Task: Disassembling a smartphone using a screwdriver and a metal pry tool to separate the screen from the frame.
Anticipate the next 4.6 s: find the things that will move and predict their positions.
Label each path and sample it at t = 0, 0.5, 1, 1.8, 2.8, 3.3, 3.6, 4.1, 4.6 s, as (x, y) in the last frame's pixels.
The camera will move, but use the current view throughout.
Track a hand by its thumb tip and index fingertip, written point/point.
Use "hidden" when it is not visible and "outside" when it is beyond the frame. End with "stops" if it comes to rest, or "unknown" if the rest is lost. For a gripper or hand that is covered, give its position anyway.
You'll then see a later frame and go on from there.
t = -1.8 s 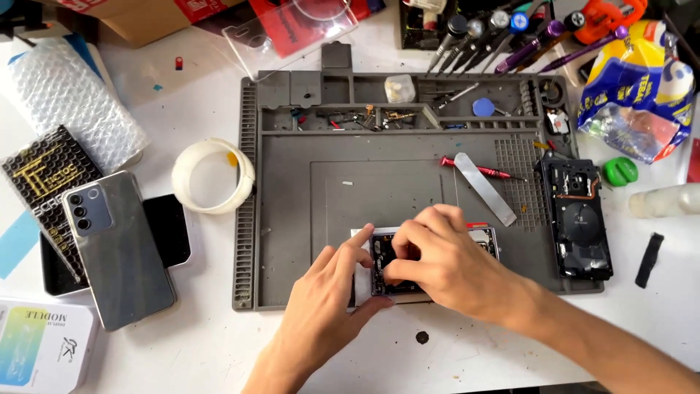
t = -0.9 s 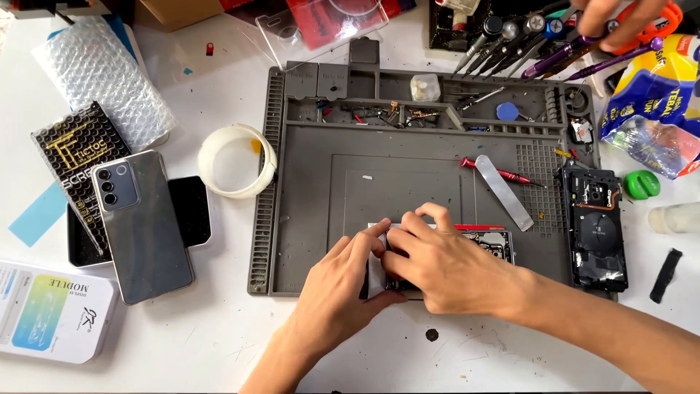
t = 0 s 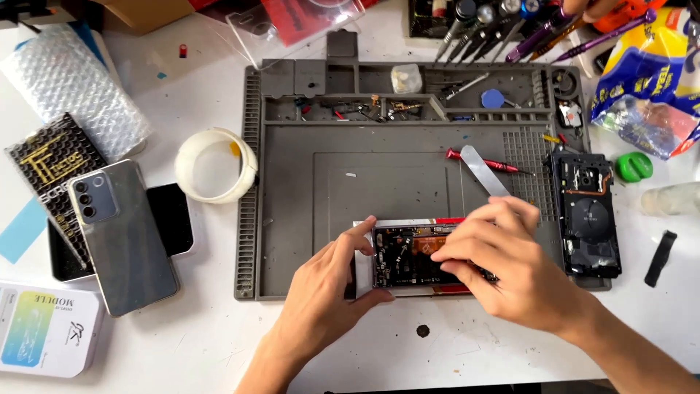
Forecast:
opened smartphone with orange-labelled battery: (437, 255) (438, 253) (435, 253) (437, 252) (443, 256) (449, 267) (449, 265) (445, 280) (429, 271)
red and white bubble sleeve: (365, 260) (365, 248) (362, 238) (362, 235) (442, 256) (449, 269) (489, 262) (483, 257) (450, 213)
left hand: (389, 299)/(366, 249) (385, 288)/(373, 284) (382, 287)/(377, 286) (377, 280)/(376, 282) (405, 298)/(385, 222) (449, 317)/(394, 265) (491, 337)/(416, 295) (401, 289)/(410, 260) (403, 281)/(407, 258)
right hand: (443, 262)/(441, 263) (468, 285)/(471, 291) (451, 292)/(445, 291) (450, 292)/(442, 290) (460, 319)/(470, 298) (465, 323)/(473, 290) (474, 296)/(475, 273) (479, 301)/(465, 264) (426, 317)/(475, 237)

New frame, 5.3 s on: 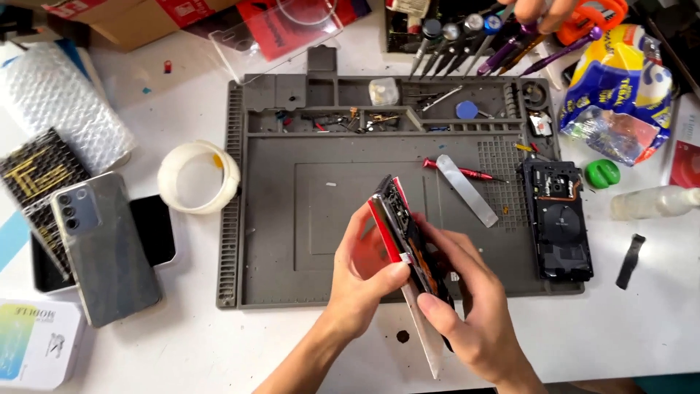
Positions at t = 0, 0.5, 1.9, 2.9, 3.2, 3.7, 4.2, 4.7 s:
opened smartphone with orange-labelled battery: (413, 252) (426, 264) (418, 261) (434, 255) stops
red and white bubble sleeve: (397, 268) (392, 272) (373, 261) (386, 259) stops
left hand: (404, 267)/(392, 199) (375, 261)/(365, 206) (382, 249)/(406, 225) (443, 262)/(411, 236) (445, 265)/(414, 238) (446, 267)/(420, 239) (447, 270)/(415, 232) (447, 270)/(418, 231)
right hand: (423, 297)/(418, 225) (442, 292)/(427, 232) (426, 316)/(458, 251) (463, 289)/(454, 240) (462, 289)/(455, 237) (459, 294)/(470, 213) (460, 293)/(473, 210) (460, 294)/(463, 207)

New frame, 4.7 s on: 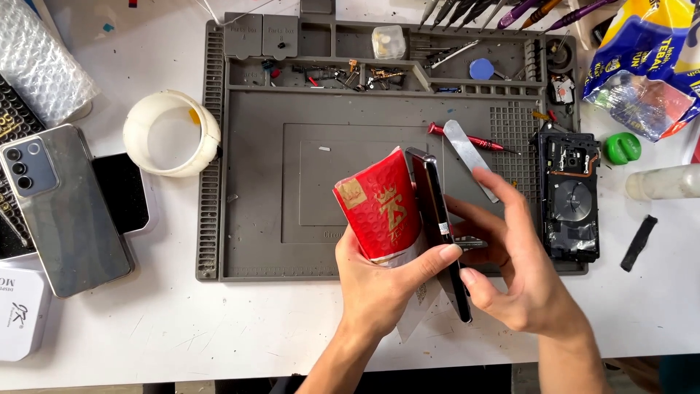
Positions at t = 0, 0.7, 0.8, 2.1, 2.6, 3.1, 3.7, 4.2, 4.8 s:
opened smartphone with orange-labelled battery: (441, 235) (427, 209) (426, 211) (415, 220) (408, 227) (408, 230) (423, 249) (434, 263) (429, 259)
red and white bubble sleeve: (390, 233) (385, 215) (381, 213) (367, 215) (355, 215) (352, 214) (376, 229) (389, 247) (388, 244)
left hand: (455, 249)/(423, 203) (441, 225)/(418, 194) (441, 225)/(418, 196) (422, 242)/(409, 192) (412, 256)/(391, 173) (408, 261)/(387, 170) (409, 262)/(416, 213) (421, 256)/(429, 223) (416, 246)/(418, 235)
right hand: (465, 274)/(475, 177) (449, 261)/(457, 164) (448, 265)/(454, 167) (443, 301)/(483, 160) (437, 321)/(494, 187) (456, 299)/(437, 255) (433, 317)/(426, 307) (446, 265)/(422, 310) (442, 273)/(430, 301)

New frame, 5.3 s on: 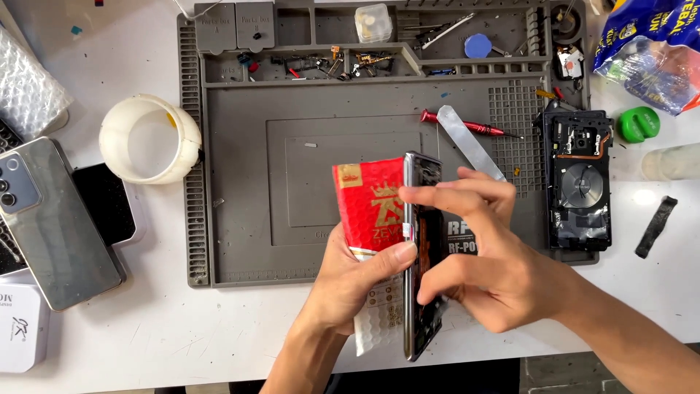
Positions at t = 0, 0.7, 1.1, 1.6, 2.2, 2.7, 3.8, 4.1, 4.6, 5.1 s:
opened smartphone with orange-labelled battery: (421, 254) (401, 226) (404, 227) (401, 225) (406, 224) (404, 224) (398, 222) (397, 221) (386, 218) (387, 217)
red and white bubble sleeve: (374, 243) (348, 227) (350, 228) (349, 226) (353, 225) (349, 223) (343, 223) (346, 217) (336, 216) (338, 213)
left hand: (412, 248)/(413, 217) (411, 248)/(382, 199) (412, 248)/(382, 204) (411, 246)/(376, 204) (418, 251)/(380, 198) (416, 250)/(379, 209) (410, 248)/(377, 192) (420, 250)/(377, 180) (408, 238)/(372, 182) (410, 238)/(369, 179)
right hand: (456, 260)/(428, 297) (423, 306)/(430, 182) (428, 305)/(424, 184) (435, 296)/(438, 177) (433, 299)/(442, 183) (435, 298)/(448, 190) (430, 293)/(445, 191) (428, 293)/(443, 195) (421, 307)/(420, 261) (425, 300)/(427, 274)

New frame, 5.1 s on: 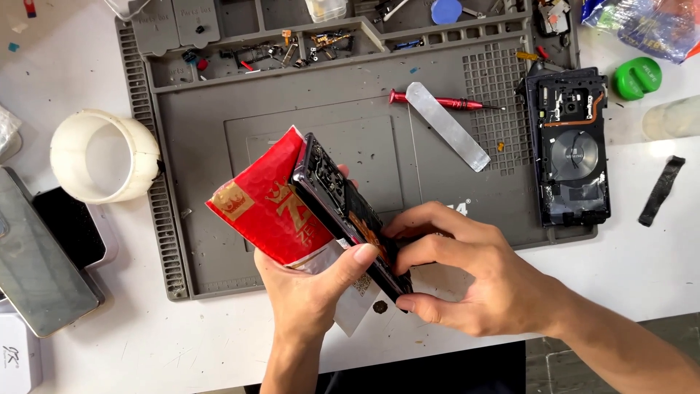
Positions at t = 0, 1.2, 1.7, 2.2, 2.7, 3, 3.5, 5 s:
opened smartphone with orange-labelled battery: (351, 219) (324, 170) (319, 173) (319, 173) (327, 178) stops
red and white bubble sleeve: (293, 222) (267, 185) (259, 193) (259, 196) (254, 206) (250, 200) (246, 197) (252, 201)
red screwdriver: (447, 102) (447, 102) (447, 102) (447, 102) (447, 102) (447, 102) (477, 83) (470, 270)
flat metal pry tool: (447, 126) (447, 126) (447, 126) (447, 126) (447, 126) (447, 126) (433, 133) (441, 133)
left hand: (370, 243)/(328, 179) (342, 203)/(300, 125) (333, 211)/(290, 130) (337, 214)/(294, 133) (354, 222)/(296, 143) (349, 220)/(292, 142) (357, 228)/(292, 145) (357, 220)/(287, 147)
right hand: (401, 302)/(400, 274) (383, 234)/(382, 225) (383, 234)/(380, 228) (384, 234)/(381, 224) (392, 236)/(395, 225) (459, 168)/(437, 144) (488, 111)/(480, 87) (431, 259)/(458, 253)

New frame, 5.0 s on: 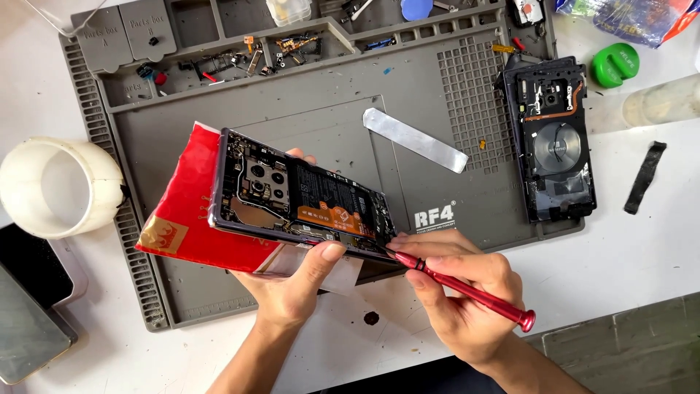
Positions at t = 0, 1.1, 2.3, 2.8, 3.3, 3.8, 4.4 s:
opened smartphone with orange-labelled battery: (301, 200) (305, 218) (318, 208) (310, 203) stops
red and white bubble sleeve: (219, 232) (216, 241) (255, 212) (244, 212) (244, 210) (238, 211) (238, 215)
red screwdriver: (456, 285) (428, 239) (419, 255) (415, 253) (412, 262) (405, 282) (405, 282)
left hand: (334, 242)/(255, 168) (329, 274)/(258, 172) (336, 242)/(294, 170) (328, 243)/(280, 165) (329, 243)/(284, 164) (328, 245)/(274, 159) (337, 245)/(275, 163)
right hand: (416, 275)/(442, 268) (379, 305)/(366, 223) (398, 296)/(374, 219) (392, 293)/(371, 215) (392, 290)/(368, 220) (390, 290)/(391, 189) (386, 285)/(392, 198)

